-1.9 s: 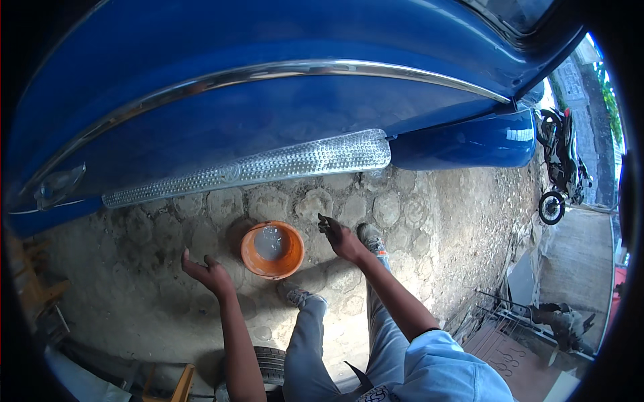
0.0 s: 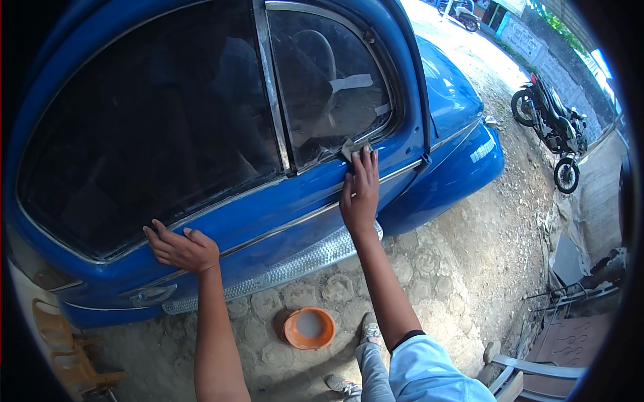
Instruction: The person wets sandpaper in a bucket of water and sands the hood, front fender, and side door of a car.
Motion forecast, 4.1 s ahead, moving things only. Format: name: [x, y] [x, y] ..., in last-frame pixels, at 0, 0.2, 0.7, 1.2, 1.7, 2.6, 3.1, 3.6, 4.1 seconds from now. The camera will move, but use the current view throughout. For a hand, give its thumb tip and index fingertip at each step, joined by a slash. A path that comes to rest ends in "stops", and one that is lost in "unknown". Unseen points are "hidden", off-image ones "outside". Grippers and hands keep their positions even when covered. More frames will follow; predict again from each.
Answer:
small grey-green sandpaper piece: [353, 150] [340, 154] [351, 159] [373, 149] [381, 138] [355, 184] [413, 162] [396, 171] [308, 203]
left hand: [183, 229]/[153, 218] [185, 228]/[155, 218] [185, 227]/[155, 219] [275, 227]/[273, 199] [277, 223]/[279, 196] [272, 223]/[271, 196] [276, 226]/[274, 200] [275, 226]/[274, 199] [271, 226]/[270, 198]
right hand: [356, 169]/[359, 154] [357, 170]/[352, 158] [360, 171]/[359, 161] [381, 159]/[374, 149] [381, 159]/[377, 146] [366, 186]/[366, 180] [404, 171]/[404, 164] [391, 182]/[391, 178] [324, 209]/[322, 201]

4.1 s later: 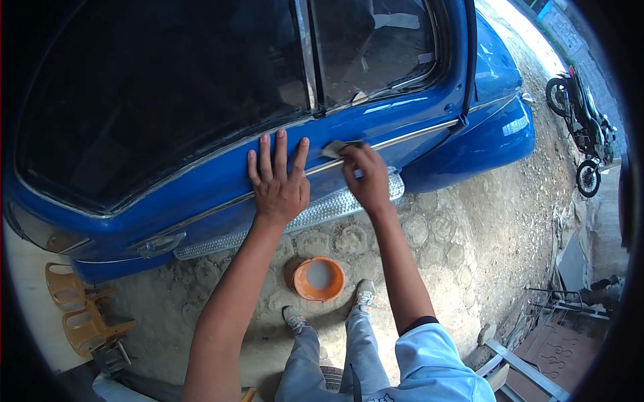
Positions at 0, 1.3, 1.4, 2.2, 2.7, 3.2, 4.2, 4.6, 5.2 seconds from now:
small grey-green sandpaper piece: [337, 150] [321, 163] [254, 192] [343, 157] [301, 153] [348, 112] [306, 143] [230, 167] [266, 153]
left hand: [293, 172]/[295, 141] [228, 207]/[222, 183] stops
right hand: [353, 158]/[353, 149] [310, 177]/[312, 169] [267, 199]/[264, 190] [336, 169]/[333, 162] [301, 165]/[310, 160] [325, 136]/[334, 131] [303, 159]/[307, 154] [242, 185]/[234, 172] [275, 167]/[269, 150]

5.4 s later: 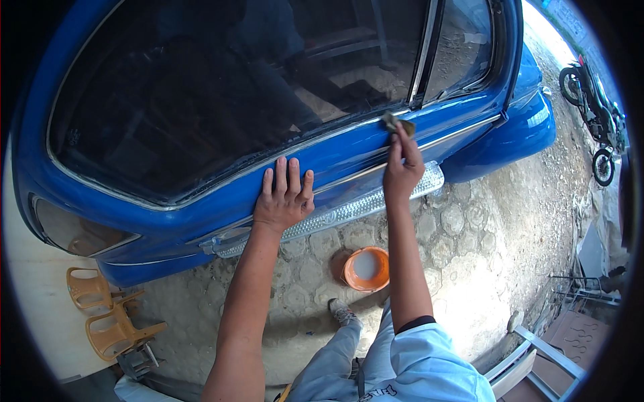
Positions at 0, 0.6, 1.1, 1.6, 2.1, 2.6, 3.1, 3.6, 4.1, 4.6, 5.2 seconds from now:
small grey-green sandpaper piece: [397, 126] [322, 151] [448, 108] [441, 102] [450, 101] [458, 97] [473, 91] [487, 114] [489, 116] [454, 131] [490, 127]
left hand: [309, 192]/[311, 168] [303, 194]/[303, 170] [304, 196]/[305, 171] [375, 169]/[389, 146] [407, 145]/[414, 121] stops
right hand: [384, 139]/[385, 122] [339, 163]/[331, 146] [445, 121]/[448, 112] [441, 115]/[443, 108] [457, 109]/[458, 104] [465, 104]/[466, 101] [480, 101]/[480, 94] [477, 120]/[483, 112] [475, 117]/[477, 117] [452, 134]/[454, 131] [479, 127]/[479, 125]

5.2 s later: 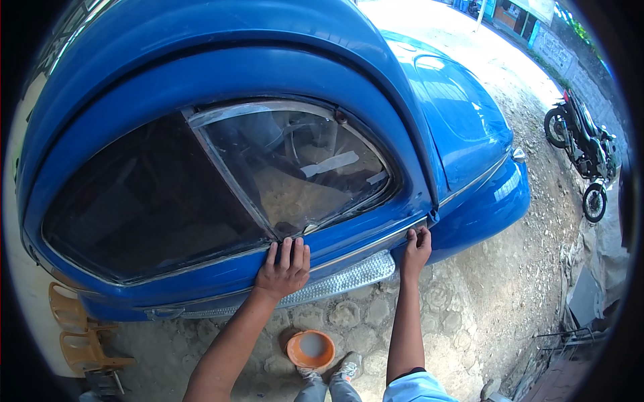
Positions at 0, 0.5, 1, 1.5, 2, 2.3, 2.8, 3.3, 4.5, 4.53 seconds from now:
small grey-green sandpaper piece: [418, 231] [412, 235] [408, 230] [369, 236] [254, 277] [277, 254] [254, 246] [226, 265] [241, 268] [225, 268]
left hand: [303, 266]/[306, 247] [302, 268]/[306, 249] [303, 267]/[307, 248] [301, 263]/[308, 242] [167, 301]/[162, 283] [157, 293]/[149, 277] [159, 297]/[149, 280] stops
right hand: [403, 233]/[405, 230] [397, 236]/[401, 234] [394, 236]/[396, 230] [367, 242]/[368, 238] [260, 287]/[255, 282] [271, 255]/[276, 254] [243, 255]/[246, 251] [227, 276]/[220, 263] [234, 280]/[235, 273] [224, 280]/[225, 274]

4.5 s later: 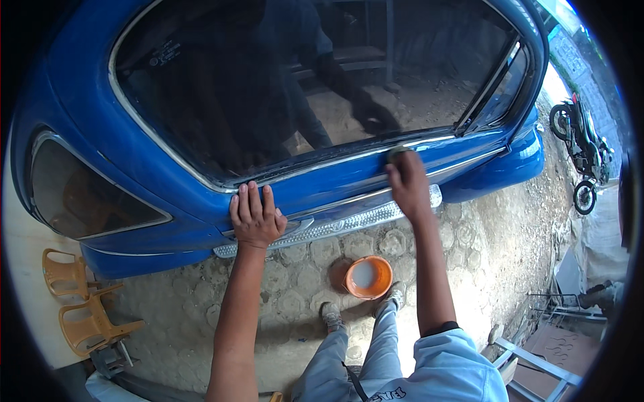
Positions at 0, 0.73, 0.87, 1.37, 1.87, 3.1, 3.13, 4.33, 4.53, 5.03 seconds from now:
small grey-green sandpaper piece: [396, 156] [433, 147] [459, 138] [402, 162] [379, 292] [363, 280] [362, 281] [385, 271] [426, 222] [416, 184]
left hand: [275, 209]/[267, 185] [271, 209]/[262, 185] [276, 209]/[268, 185] [271, 209]/[263, 185] [275, 210]/[265, 189] [364, 278]/[362, 280] [363, 279]/[361, 282] [347, 282]/[340, 275] [304, 251]/[295, 235] [280, 235]/[269, 213]
right hand: [391, 170]/[395, 162] [434, 155]/[434, 153] [450, 144]/[449, 143] [396, 176]/[400, 168] [383, 296]/[381, 293] [364, 280]/[365, 278] [363, 282]/[364, 280] [392, 270]/[390, 270] [429, 225]/[427, 218] [404, 188]/[421, 179]

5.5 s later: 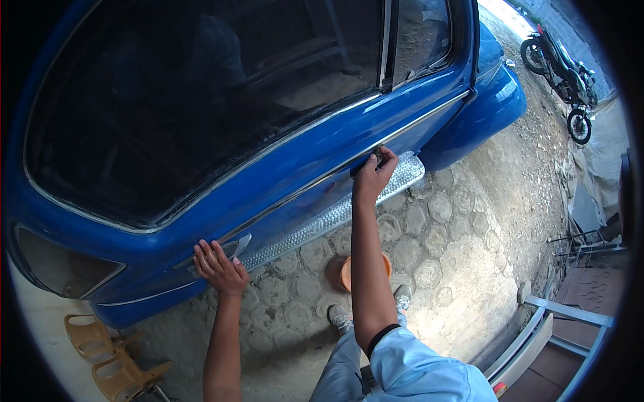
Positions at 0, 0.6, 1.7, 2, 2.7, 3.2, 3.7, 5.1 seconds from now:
small grey-green sandpaper piece: [366, 164] [352, 141] [430, 120] [425, 123] [445, 99] [449, 98] [432, 109] [327, 167]
left hand: [230, 259]/[209, 240] [277, 240]/[259, 210] [350, 180]/[367, 148] [349, 181]/[366, 150] [350, 182]/[367, 152] [349, 183]/[366, 152] [347, 182]/[368, 152] [300, 210]/[316, 176]
right hand: [368, 154]/[377, 145] [330, 176]/[335, 138] [425, 132]/[427, 117] [421, 124]/[426, 119] [443, 108]/[448, 94] [438, 131]/[445, 101] [417, 142]/[426, 108] [355, 203]/[335, 180]

